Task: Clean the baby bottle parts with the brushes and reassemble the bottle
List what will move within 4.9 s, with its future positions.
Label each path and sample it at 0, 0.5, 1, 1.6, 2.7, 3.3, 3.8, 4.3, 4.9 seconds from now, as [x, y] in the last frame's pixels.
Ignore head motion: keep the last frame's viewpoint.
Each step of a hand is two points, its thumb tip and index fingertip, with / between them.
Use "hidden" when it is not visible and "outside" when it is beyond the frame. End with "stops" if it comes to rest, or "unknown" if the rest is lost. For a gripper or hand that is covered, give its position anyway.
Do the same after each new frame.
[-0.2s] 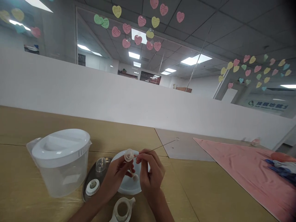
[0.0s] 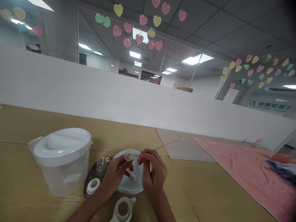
thin wire straw brush: [160, 147] [165, 156] [154, 151] [148, 157] hidden [153, 154] [167, 153] [154, 153] [127, 171]
clear bottle nipple with straw: [129, 155] [131, 157] [133, 158] [136, 163] [135, 156] [143, 162] [144, 162] [129, 168] [134, 158]
left hand: [133, 158]/[136, 159] [132, 160]/[132, 168] [131, 160]/[134, 164] [135, 164]/[140, 164] [134, 159]/[139, 159] [138, 164]/[141, 169] [138, 164]/[141, 165] [125, 170]/[125, 177] [130, 161]/[130, 167]
right hand: [147, 159]/[139, 159] [148, 163]/[141, 160] [144, 161]/[135, 160] [161, 153]/[166, 139] [140, 153]/[135, 151] [168, 145]/[168, 152] [185, 145]/[185, 152] [165, 144]/[166, 150] [146, 154]/[143, 157]

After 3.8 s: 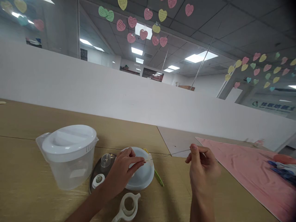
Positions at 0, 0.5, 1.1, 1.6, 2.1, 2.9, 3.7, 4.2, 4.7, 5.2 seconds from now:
thin wire straw brush: [178, 153] [162, 152] [140, 169] stops
clear bottle nipple with straw: [149, 160] [133, 165] [139, 156] [143, 173] [145, 176] [136, 166] [135, 161] [139, 165] [128, 186] [126, 192]
white bottle collar ring: [99, 181] [99, 181] [99, 181] [99, 181] [102, 179] [137, 169] [140, 166] [142, 170] [130, 193] [125, 202]
baby bottle with white handles: [129, 206] [129, 206] [129, 206] [129, 206] [129, 206] [129, 206] [129, 206] [129, 206] [124, 210] [119, 210]
left hand: [143, 162]/[146, 163] [129, 167]/[130, 174] [135, 159]/[135, 164] [116, 169]/[122, 161] [103, 167]/[107, 166] [131, 165]/[135, 167] [134, 165]/[135, 156] [137, 173]/[138, 158] [122, 221]/[126, 186] [120, 210]/[117, 182]
right hand: [192, 144]/[191, 151] [170, 143]/[171, 148] [151, 152]/[147, 155] [139, 177]/[134, 169] [141, 182]/[135, 172] [128, 176]/[132, 163] [137, 167]/[135, 154] [136, 169]/[139, 165] [124, 200]/[125, 182] [132, 191]/[124, 191]

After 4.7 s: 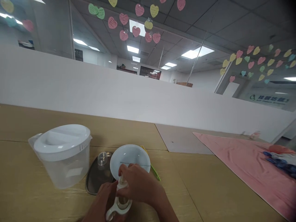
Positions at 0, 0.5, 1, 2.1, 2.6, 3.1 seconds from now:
clear bottle nipple with straw: [122, 181] [120, 186] [120, 188] hidden hidden hidden
white bottle collar ring: [123, 186] [117, 194] [119, 195] [114, 191] hidden hidden
baby bottle with white handles: [122, 204] [115, 204] [117, 204] [112, 199] stops
left hand: [119, 215]/[122, 182] [116, 204]/[112, 178] [116, 205]/[116, 185] [118, 201]/[117, 181] unknown
right hand: [117, 194]/[119, 177] [126, 184]/[118, 186] [121, 182]/[124, 187] [115, 198]/[116, 185] [115, 187]/[117, 188] [114, 186]/[121, 176]

